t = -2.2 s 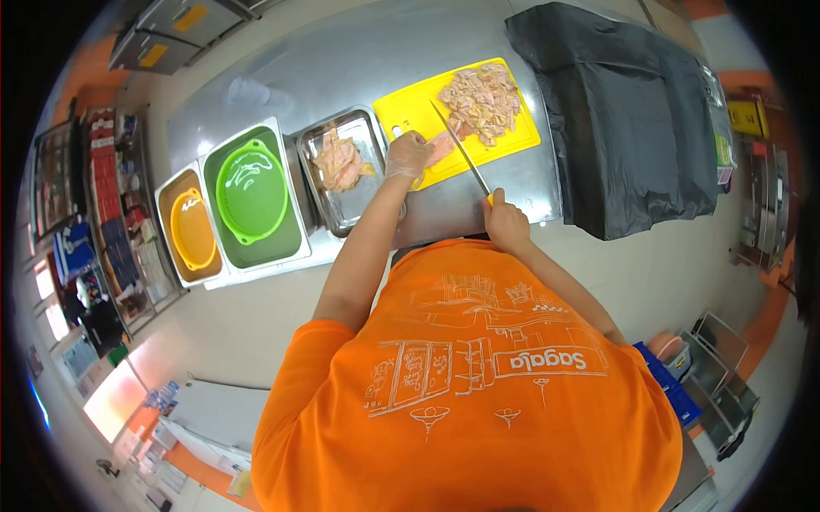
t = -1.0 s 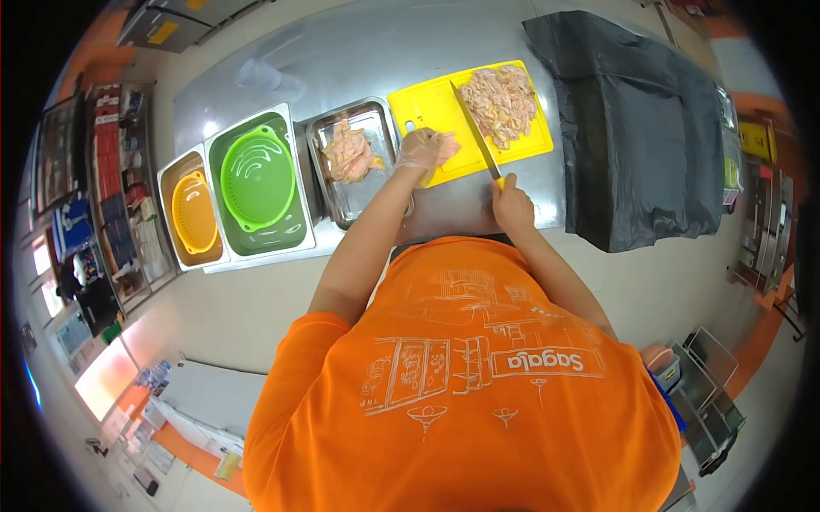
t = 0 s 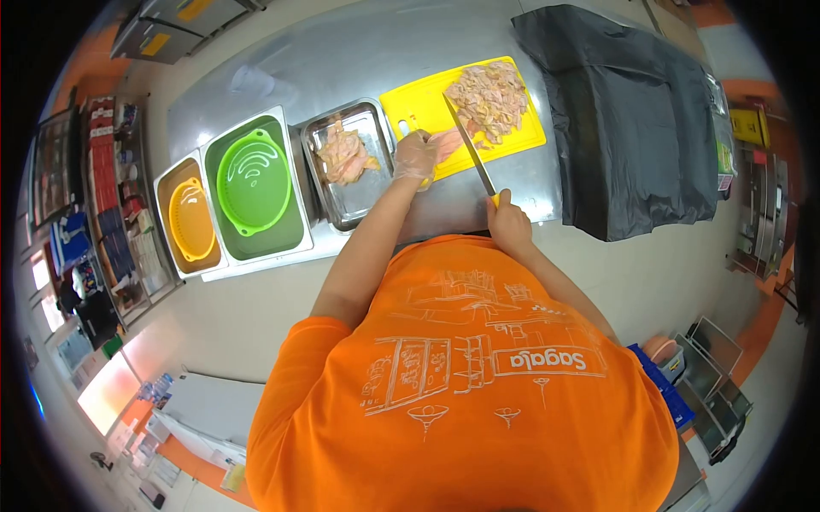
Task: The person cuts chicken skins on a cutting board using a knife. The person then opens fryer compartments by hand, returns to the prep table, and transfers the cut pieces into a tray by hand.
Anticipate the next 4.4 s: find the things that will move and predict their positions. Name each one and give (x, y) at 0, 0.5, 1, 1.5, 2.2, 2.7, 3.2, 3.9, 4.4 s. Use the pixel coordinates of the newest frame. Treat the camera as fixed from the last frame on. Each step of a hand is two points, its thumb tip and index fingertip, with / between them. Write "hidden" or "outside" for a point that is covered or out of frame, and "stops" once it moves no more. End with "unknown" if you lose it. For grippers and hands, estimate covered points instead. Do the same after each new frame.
yellow-handled knife: (473, 151) (476, 154) (484, 159) (487, 152) (477, 161) (478, 160) (479, 159) (491, 193) (502, 195)
piece of raw chicken skin: (446, 143) (443, 139) (411, 134) (456, 139) (449, 138) (434, 144) (437, 148) (440, 148) (446, 136)
left hand: (437, 140)/(428, 142) (421, 135)/(413, 137) (414, 127)/(422, 129) (456, 128)/(446, 143) (427, 129)/(417, 124) (409, 134)/(405, 139) (410, 162)/(400, 161) (439, 137)/(434, 131) (434, 99)/(428, 99)

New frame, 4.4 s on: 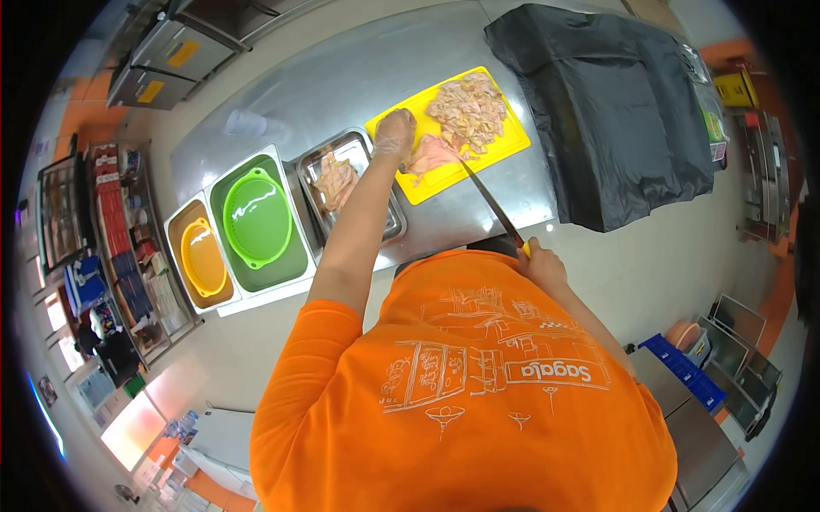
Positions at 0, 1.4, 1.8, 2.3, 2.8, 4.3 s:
yellow-handled knife: (492, 202) (480, 191) (482, 199) (482, 194) (467, 169) (420, 141)
piece of raw chicken skin: (432, 154) (429, 163) (427, 158) (424, 154) (426, 153) (411, 144)
left hand: (415, 120)/(410, 120) (409, 158)/(401, 156) (410, 150)/(402, 153) (397, 139)/(388, 136) (428, 158)/(413, 143) (412, 164)/(403, 153)
right hand: (520, 252)/(533, 249) (507, 238)/(520, 235) (505, 243)/(518, 241) (507, 243)/(520, 240) (487, 213)/(500, 208) (441, 183)/(459, 173)

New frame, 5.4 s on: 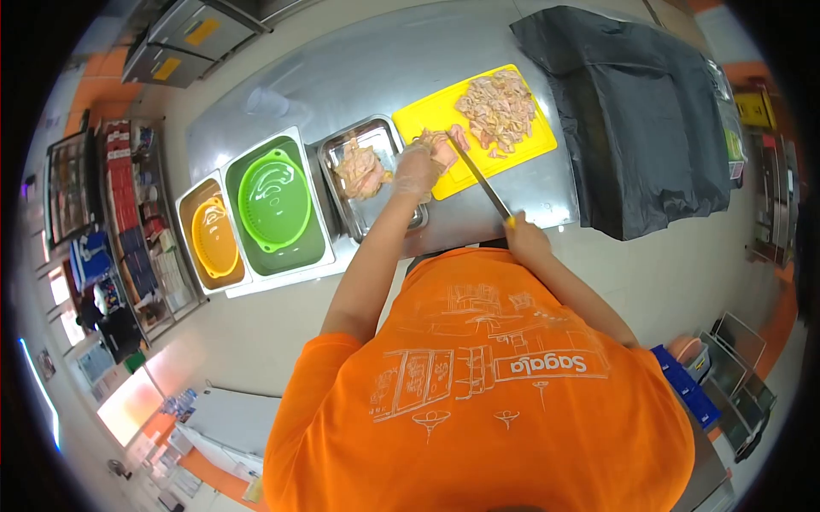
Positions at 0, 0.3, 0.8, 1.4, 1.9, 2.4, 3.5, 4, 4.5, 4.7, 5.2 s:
yellow-handled knife: (483, 183) (532, 201) (545, 183) (499, 180) (489, 177) (463, 137) (489, 183) (484, 175) (469, 150) (481, 164) (485, 171)
piece of raw chicken skin: (442, 148) (452, 149) (450, 153) (463, 152) (457, 155) (454, 155) (462, 153) stops
left hand: (447, 161)/(433, 150) (455, 128)/(443, 118) (478, 116)/(472, 118) (462, 158)/(448, 153) (445, 151)/(445, 139) (453, 164)/(444, 153) (453, 150)/(444, 145) (467, 152)/(453, 156) (464, 156)/(456, 162) (462, 156)/(453, 161) (469, 154)/(453, 165)
right hand: (506, 224)/(519, 221) (549, 256)/(561, 256) (551, 234)/(559, 235) (520, 228)/(532, 228) (512, 223)/(525, 221) (477, 181)/(494, 177) (509, 226)/(521, 225) (505, 221)/(520, 219) (494, 194)/(507, 192) (502, 209)/(516, 208) (504, 216)/(516, 214)

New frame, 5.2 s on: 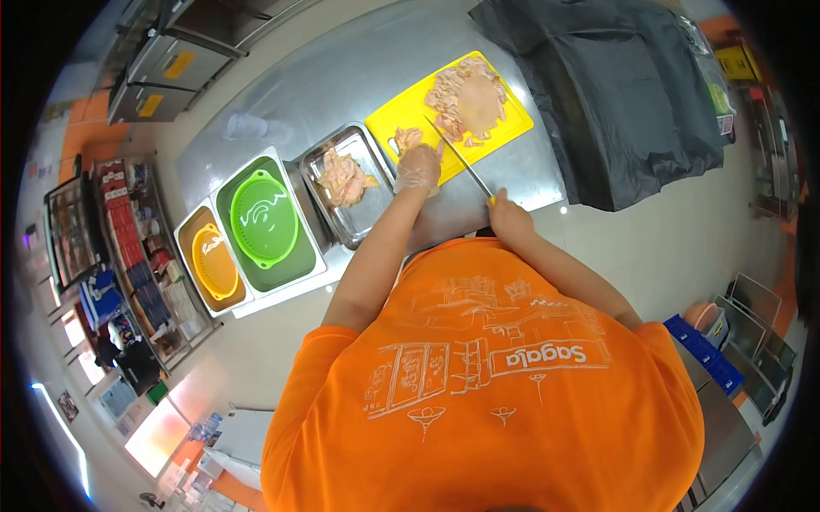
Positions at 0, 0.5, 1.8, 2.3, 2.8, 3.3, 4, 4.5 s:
yellow-handled knife: (463, 161) (492, 145) (479, 166) (476, 162) (502, 156) (465, 167) (437, 136) (486, 145)
piece of raw chicken skin: (438, 150) (422, 134) (433, 145) (430, 152) (445, 137) (434, 157) stops
left hand: (444, 147)/(431, 160) (437, 117)/(429, 116) (426, 163)/(419, 164) (420, 148)/(417, 141) (436, 129)/(441, 129) (423, 155)/(412, 157) (430, 154)/(416, 161) (436, 163)/(421, 172)
right hand: (488, 203)/(501, 199) (513, 197)/(526, 194) (502, 205)/(516, 202) (505, 206)/(518, 201) (519, 208)/(532, 207) (494, 211)/(508, 208) (461, 173)/(477, 168) (517, 182)/(530, 181)

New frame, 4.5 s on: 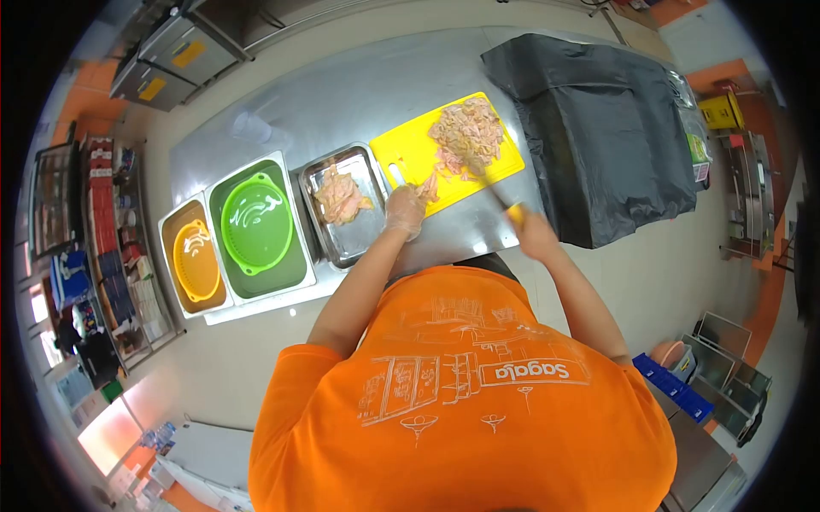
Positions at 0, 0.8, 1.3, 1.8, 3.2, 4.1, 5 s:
yellow-handled knife: (484, 179) (377, 142) (405, 248) (471, 192) (449, 191) (449, 187) (416, 169)
piece of raw chicken skin: (429, 188) (429, 190) (430, 188) (400, 180) (427, 182) (425, 184) (438, 195)
left hand: (434, 191)/(418, 199) (430, 194)/(427, 184) (431, 183)/(419, 190) (404, 168)/(406, 178) (429, 192)/(421, 196) (428, 200)/(421, 196) (446, 220)/(442, 219)
right hand: (509, 215)/(521, 216) (431, 174)/(436, 166) (442, 262)/(433, 245) (498, 233)/(505, 235) (473, 232)/(486, 235) (475, 228)/(487, 225) (446, 184)/(457, 178)

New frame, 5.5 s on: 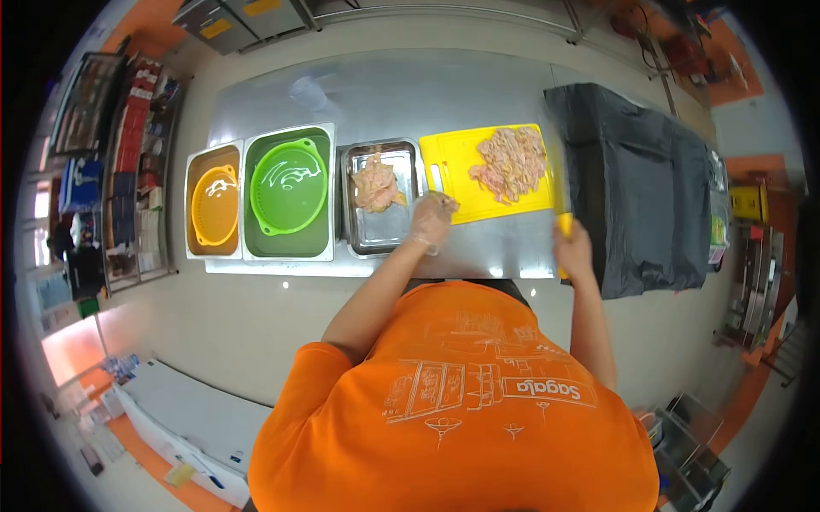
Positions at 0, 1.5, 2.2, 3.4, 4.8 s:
yellow-handled knife: (561, 189) (487, 219) (482, 204) (532, 217) (490, 211)
piece of raw chicken skin: (450, 204) (470, 197) (465, 201) (464, 199) (468, 194)
left hand: (454, 203)/(450, 207) (460, 202)/(457, 203) (469, 203)/(457, 209) (470, 198)/(455, 204) (462, 195)/(455, 196)
right hand: (555, 224)/(558, 230) (499, 264)/(512, 270) (494, 249)/(505, 249) (526, 243)/(531, 243) (497, 260)/(507, 261)

